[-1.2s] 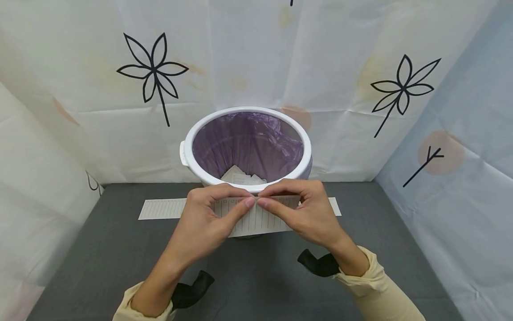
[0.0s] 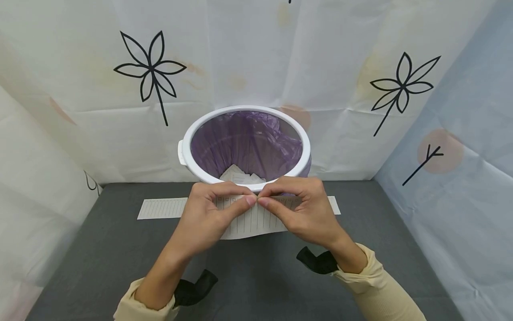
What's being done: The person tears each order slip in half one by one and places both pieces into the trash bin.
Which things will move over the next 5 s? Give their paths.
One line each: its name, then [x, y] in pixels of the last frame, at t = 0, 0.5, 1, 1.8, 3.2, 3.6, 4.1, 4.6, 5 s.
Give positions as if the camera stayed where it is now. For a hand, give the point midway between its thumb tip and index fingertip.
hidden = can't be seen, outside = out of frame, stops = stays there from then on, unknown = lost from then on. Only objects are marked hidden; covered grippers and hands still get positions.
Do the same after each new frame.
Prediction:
lined paper order slip: [254, 218] [253, 219] [252, 220] [251, 218] [225, 210] [219, 205] [207, 198] [200, 173] [204, 148]
torn half of order slip: hidden hidden hidden hidden hidden [272, 192] [278, 194] [281, 170] [281, 146]
left hand: [254, 200] [253, 199] [251, 198] [249, 195] [228, 184] [220, 178] [210, 171] [204, 146] [207, 118]
right hand: [256, 203] [257, 202] [258, 202] [258, 199] [275, 188] [278, 186] [283, 180] [283, 152] [282, 121]

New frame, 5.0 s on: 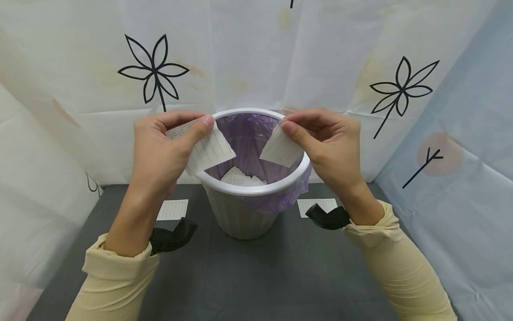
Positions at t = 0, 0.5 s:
lined paper order slip: [207, 148] [215, 120]
torn half of order slip: [283, 146] [277, 111]
left hand: [210, 119] [221, 92]
right hand: [285, 122] [274, 84]

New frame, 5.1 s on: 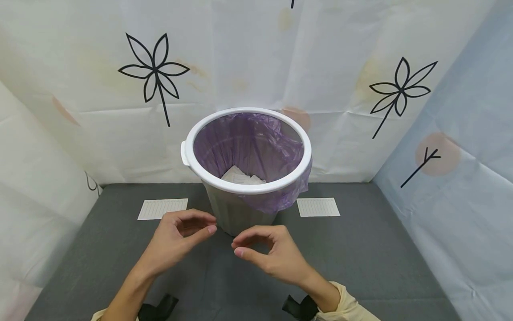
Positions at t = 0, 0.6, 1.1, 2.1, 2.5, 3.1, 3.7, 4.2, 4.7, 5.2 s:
lined paper order slip: [162, 208] [162, 208] [164, 208] [166, 221] [169, 233] [169, 237] [166, 236] [175, 234] [192, 238] [214, 240]
left hand: [214, 227] [161, 215] [146, 204] [154, 221] [157, 233] [162, 232] [162, 227] [168, 228] [181, 231] [203, 232]
right hand: [234, 249] [204, 254] [184, 247] [179, 225] [179, 227] [179, 234] [175, 230] [184, 229] [203, 230] [231, 232]

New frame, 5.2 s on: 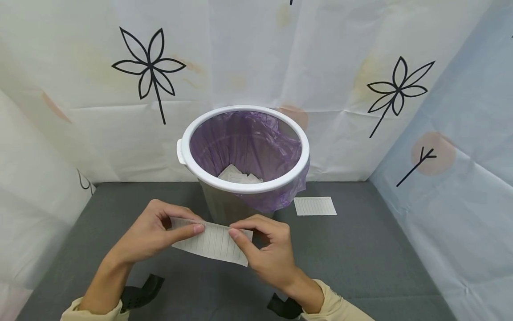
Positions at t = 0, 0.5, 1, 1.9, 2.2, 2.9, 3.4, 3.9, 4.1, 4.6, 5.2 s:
lined paper order slip: [212, 242] [240, 232] [255, 219] [263, 215] [263, 214] [263, 213] [260, 214] [257, 213] stops
left hand: [200, 232] [230, 223] [249, 211] [261, 202] [262, 200] [260, 199] [260, 198] [257, 196] stops
right hand: [228, 233] [262, 218] [278, 206] [271, 201] [268, 200] [267, 200] [265, 201] [263, 197] stops

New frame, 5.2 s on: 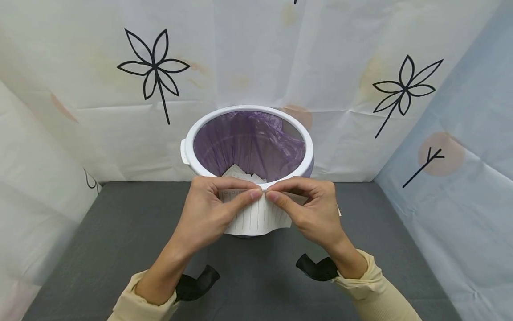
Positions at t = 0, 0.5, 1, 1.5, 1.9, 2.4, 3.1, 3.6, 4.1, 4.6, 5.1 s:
lined paper order slip: [259, 214] [259, 213] [260, 213] [258, 211] [254, 209] [247, 207] [242, 204] [238, 201] [230, 195] [213, 170] [207, 139]
torn half of order slip: hidden hidden hidden hidden hidden hidden hidden [290, 199] [295, 190] [310, 169] [310, 144]
left hand: [260, 194] [261, 192] [259, 190] [257, 188] [255, 186] [252, 185] [246, 182] [240, 178] [232, 172] [217, 143] [211, 112]
right hand: [268, 195] [269, 193] [270, 192] [273, 190] [275, 189] [278, 186] [284, 181] [291, 176] [296, 172] [311, 149] [308, 120]

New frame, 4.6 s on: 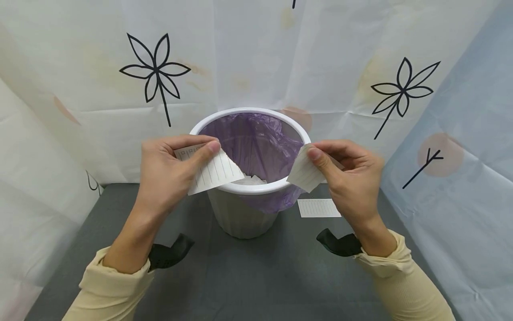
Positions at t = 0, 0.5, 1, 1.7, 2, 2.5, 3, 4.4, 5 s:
lined paper order slip: [213, 170] [207, 140] [216, 117] [230, 99] [230, 99] [232, 106] hidden hidden hidden
torn half of order slip: [308, 169] [308, 144] [298, 121] [278, 98] [272, 100] [270, 109] hidden hidden hidden
left hand: [217, 144] [211, 114] [220, 90] [234, 76] [235, 79] [237, 89] [237, 93] [235, 137] [228, 164]
right hand: [309, 149] [306, 121] [291, 95] [271, 71] [266, 79] [261, 92] [257, 95] [288, 146] [294, 173]

